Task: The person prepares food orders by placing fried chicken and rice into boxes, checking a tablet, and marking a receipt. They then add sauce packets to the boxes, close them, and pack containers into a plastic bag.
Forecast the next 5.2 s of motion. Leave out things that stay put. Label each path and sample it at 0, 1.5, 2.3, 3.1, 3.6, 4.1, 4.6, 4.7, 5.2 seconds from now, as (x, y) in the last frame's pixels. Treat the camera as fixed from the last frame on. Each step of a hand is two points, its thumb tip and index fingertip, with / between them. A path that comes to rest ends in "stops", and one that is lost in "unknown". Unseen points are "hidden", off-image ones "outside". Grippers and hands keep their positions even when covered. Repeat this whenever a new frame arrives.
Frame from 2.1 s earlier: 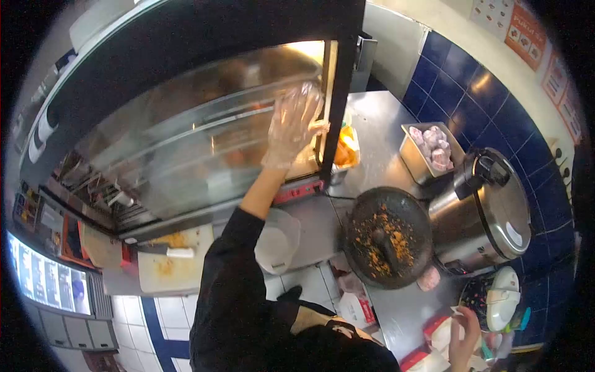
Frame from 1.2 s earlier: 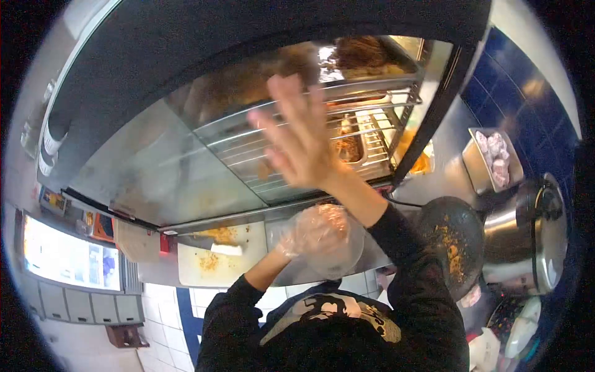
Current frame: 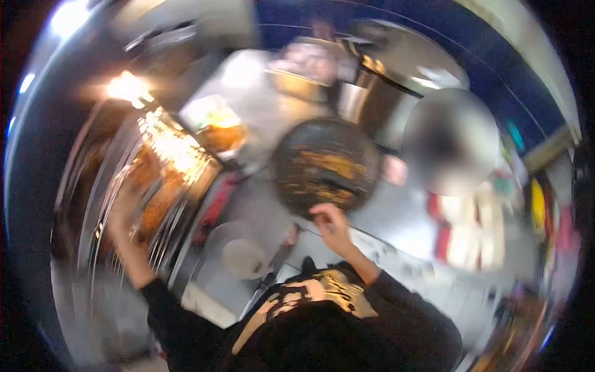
fried chicken piece: hidden hidden hidden (142, 167) (424, 227) hidden hidden hidden (471, 254)
left hand: (145, 184)/(145, 172) (465, 217)/(460, 212) (147, 174)/(131, 178) (153, 181)/(133, 164) (424, 239)/(433, 220) (471, 245)/(475, 240) (147, 176)/(134, 189) (148, 176)/(137, 186) (149, 187)/(139, 188)
right hand: (320, 219)/(315, 212) (460, 251)/(464, 247) (364, 211)/(361, 204) (472, 221)/(478, 214) (494, 234)/(496, 221) (492, 235)/(494, 225) (453, 189)/(455, 178) (438, 185)/(439, 172) (508, 225)/(514, 219)

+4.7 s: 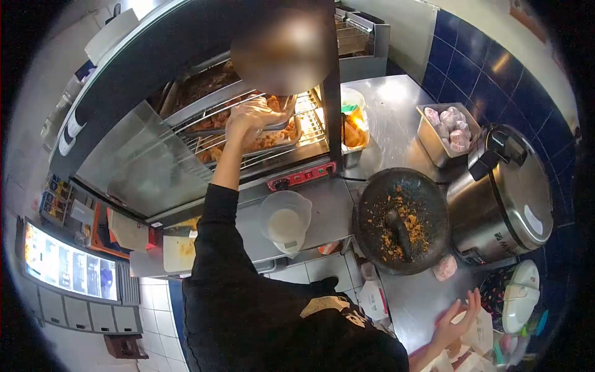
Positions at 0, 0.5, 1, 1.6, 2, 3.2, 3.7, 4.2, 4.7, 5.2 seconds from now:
fried chicken piece: hidden (258, 117) (483, 300) outside stops
white paper receipt: hidden hidden hidden hidden hidden (73, 126) (73, 126) (73, 126) (107, 138) (429, 340)
left hand: (277, 112)/(261, 111) (272, 120)/(264, 115) (485, 318)/(489, 307) (472, 371)/(481, 369) (353, 174)/(341, 161) (241, 111)/(230, 113) (252, 114)/(246, 110) (264, 111)/(256, 93) (261, 120)/(247, 93) (399, 252)/(396, 194)
right hand: (465, 304)/(474, 296) outside outside outside (470, 368)/(478, 363) (421, 326)/(429, 319) (379, 266)/(385, 255) (77, 148)/(78, 139) (104, 150)/(103, 138) (410, 361)/(438, 337)

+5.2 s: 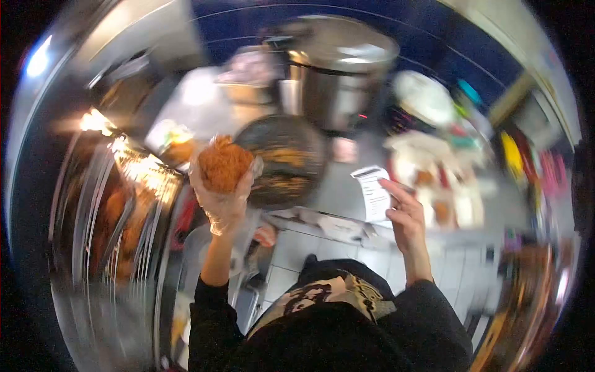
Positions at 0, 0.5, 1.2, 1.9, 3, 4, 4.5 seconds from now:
red and white takeaway box: (435, 212) (435, 212) (432, 213) (512, 194) stops
red and white takeaway box: (468, 206) (468, 206) (471, 209) (519, 200) (519, 198) (519, 198) (522, 202)
wrapped rice ball: (433, 213) (433, 213) (420, 212) (499, 196) (499, 196) hidden hidden
fried chicken piece: (442, 212) (442, 212) (434, 213) (507, 198) (507, 198) (507, 198) hidden
fried chicken piece: (224, 165) (484, 207) (474, 206) (521, 202) stops
white paper receipt: (374, 193) (504, 265) (484, 208) (525, 208) (518, 216) stops
left hand: (261, 176)/(214, 150) (478, 220)/(483, 208) (421, 204)/(410, 207) (500, 183)/(494, 180) (461, 168)/(456, 164) (543, 193)/(545, 184) (532, 200)/(533, 193)
right hand: (388, 220)/(382, 185) (497, 275)/(507, 264) (485, 214)/(484, 209) (526, 208)/(525, 206) (516, 221)/(518, 213) (515, 218)/(518, 214) (532, 187)/(533, 179)

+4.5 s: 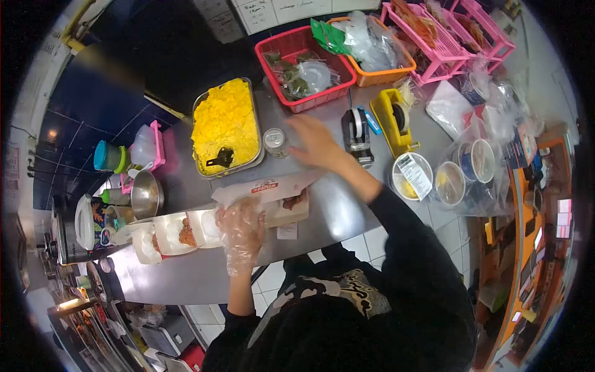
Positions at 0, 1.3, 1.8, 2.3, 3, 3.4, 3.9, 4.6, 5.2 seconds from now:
lidded bowl in clear plastic bag: hidden hidden hidden hidden hidden hidden (540, 104) (528, 99) (551, 88)
left hand: (260, 214)/(253, 199) (273, 227)/(264, 210) (433, 232)/(431, 226) (513, 240)/(514, 231) (549, 202)/(550, 197) (552, 165)/(555, 166) (529, 104)/(529, 98) (535, 103)/(516, 88) (556, 122)/(539, 98)
right hand: (292, 151)/(289, 125) (415, 202)/(418, 194) (391, 320)/(389, 319) (487, 285)/(484, 282) (552, 223)/(554, 224) (565, 215)/(565, 213) (548, 132)/(547, 122) (539, 86)/(532, 79) unknown

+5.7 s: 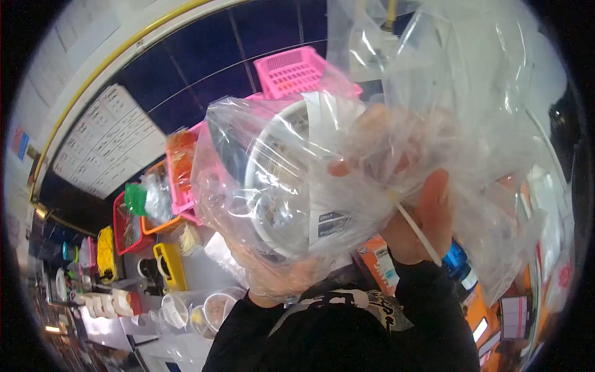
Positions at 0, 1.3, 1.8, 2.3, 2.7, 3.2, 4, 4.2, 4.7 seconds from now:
lidded bowl in clear plastic bag: (302, 177) (535, 289) (536, 283) stops
left hand: (317, 249)/(286, 204) (480, 316)/(481, 277) (465, 313)/(470, 284) (461, 315)/(471, 288) (460, 316)/(471, 289) (463, 314)/(472, 289) (448, 285)/(448, 280) (447, 285)/(446, 281) (464, 295)/(458, 293)

